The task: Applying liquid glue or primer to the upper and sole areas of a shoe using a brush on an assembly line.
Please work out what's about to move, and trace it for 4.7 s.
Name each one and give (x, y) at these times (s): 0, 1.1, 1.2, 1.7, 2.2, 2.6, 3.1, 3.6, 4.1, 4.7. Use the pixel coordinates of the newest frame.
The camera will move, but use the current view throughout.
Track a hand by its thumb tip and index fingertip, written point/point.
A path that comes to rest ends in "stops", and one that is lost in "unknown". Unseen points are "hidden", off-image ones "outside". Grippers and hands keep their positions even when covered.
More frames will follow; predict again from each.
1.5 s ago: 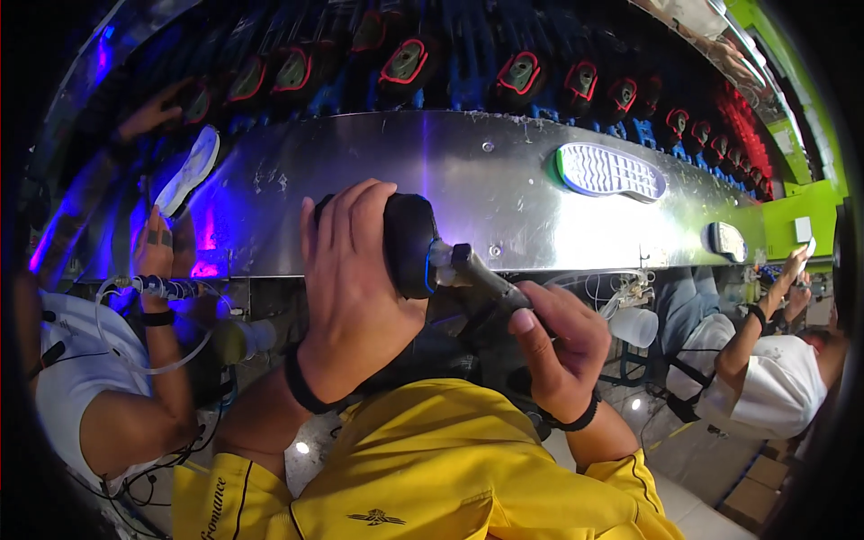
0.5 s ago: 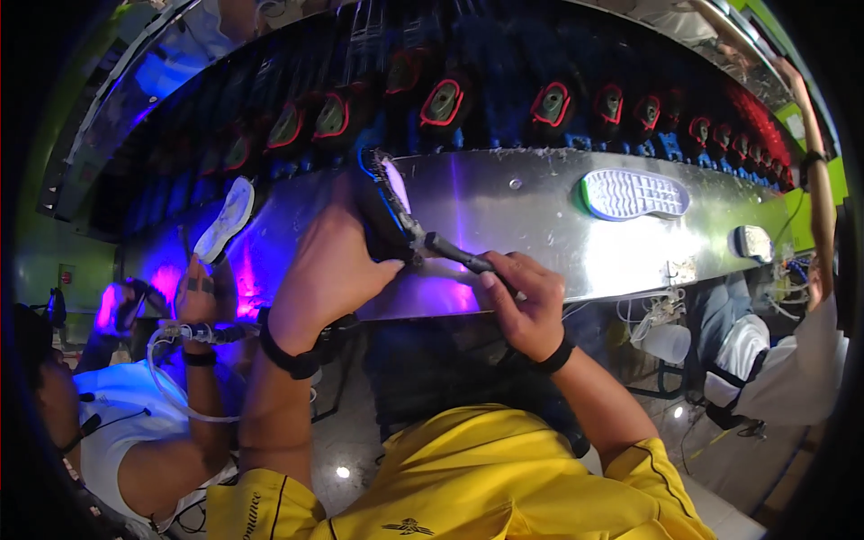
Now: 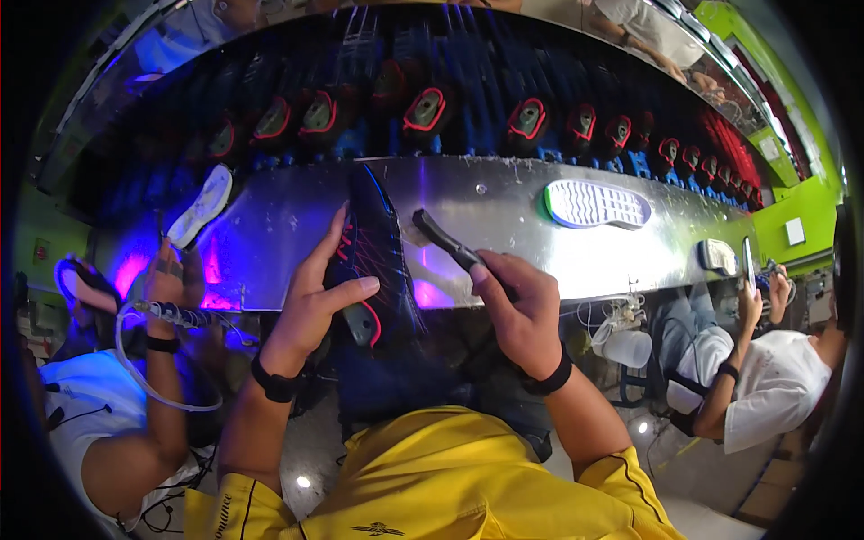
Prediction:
black-handled glue brush: (451, 244) (487, 304) (493, 293) (516, 245) (515, 228) (523, 254) (540, 241) (603, 234) (588, 240) (542, 249)
black shoe upper with red trim: (375, 256) (388, 263) (392, 261) (417, 258) (412, 261) (421, 273) (467, 272) (528, 109) stops
black shoe upper with red trim: (390, 84) (390, 84) (390, 84) (390, 84) (390, 84) (390, 84) (390, 84) hidden hidden (360, 83)
left hand: (375, 282)/(348, 206) (372, 251)/(364, 202) (374, 242)/(370, 202) (376, 233)/(403, 247) (389, 263)/(432, 284) (405, 277)/(446, 298) (423, 244)/(467, 260) (538, 91)/(523, 65) (451, 67)/(453, 62) (313, 89)/(324, 77)
right hand: (473, 275)/(473, 260) (520, 324)/(517, 307) (532, 315)/(531, 294) (565, 265)/(561, 234) (556, 248)/(554, 220) (553, 271)/(547, 244) (559, 262)/(558, 251) (615, 259)/(612, 251) (599, 264)/(598, 258) (555, 274)/(554, 264)

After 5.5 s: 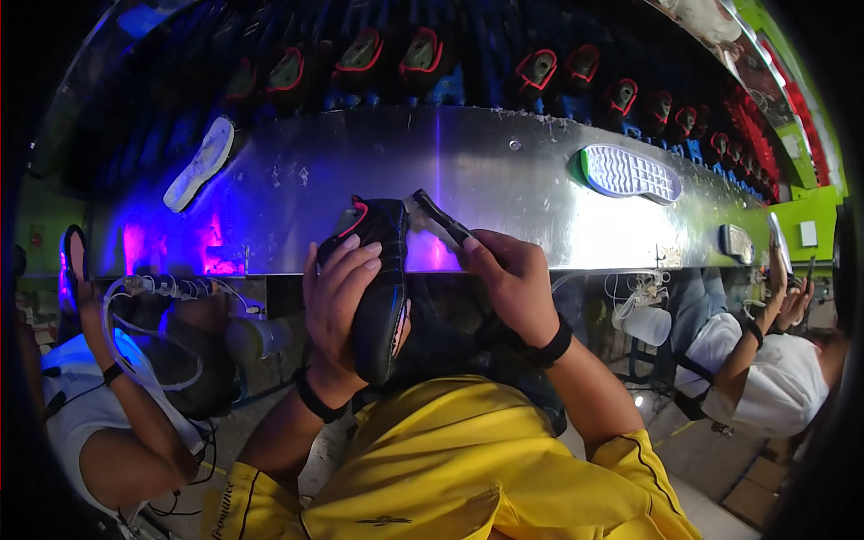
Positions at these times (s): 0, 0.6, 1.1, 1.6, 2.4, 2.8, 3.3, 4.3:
black-handled glue brush: (447, 223) (435, 250) (451, 302) (516, 280) (454, 182) (443, 204) (462, 193) (514, 266)
black shoe upper with red trim: (377, 286) (371, 289) (378, 282) (423, 243) (376, 138) (366, 134) (391, 215) (399, 209)
left hand: (399, 303)/(374, 263) (395, 302)/(363, 267) (407, 295)/(374, 242) (424, 251)/(407, 182) (388, 196)/(368, 123) (368, 195)/(338, 111) (387, 239)/(356, 164) (385, 199)/(374, 146)
right hand: (468, 241)/(464, 247) (460, 275)/(455, 272) (478, 327)/(472, 316) (538, 315)/(537, 288) (473, 207)/(469, 184) (463, 225)/(465, 209) (489, 223)/(488, 211) (555, 286)/(548, 264)

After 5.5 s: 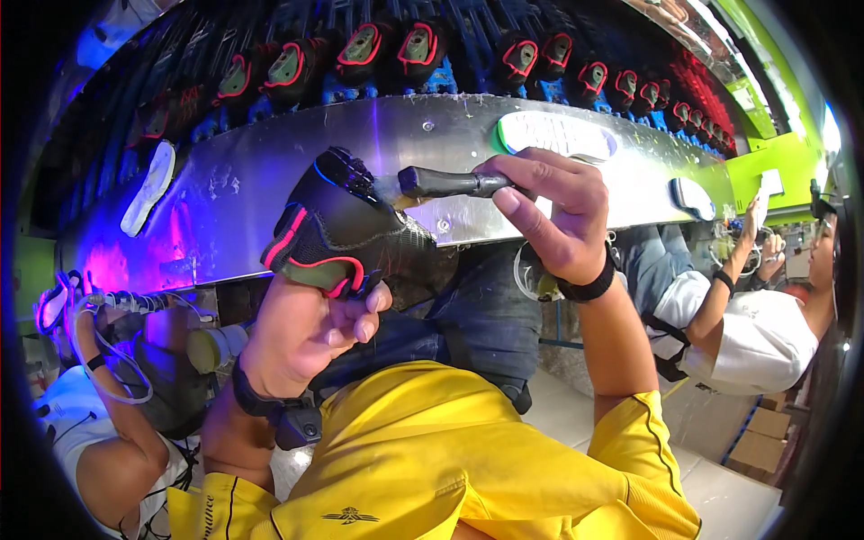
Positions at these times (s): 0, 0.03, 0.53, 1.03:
black-handled glue brush: (452, 184) (454, 185) (452, 187) (555, 173)
black shoe upper with red trim: (337, 223) (337, 223) (368, 238) (471, 50)
left hand: (328, 235)/(371, 253) (329, 236)/(374, 255) (313, 210)/(382, 241) (484, 43)/(464, 5)
right hand: (493, 200)/(488, 168) (492, 202)/(487, 171) (481, 203)/(479, 194) (567, 197)/(557, 195)

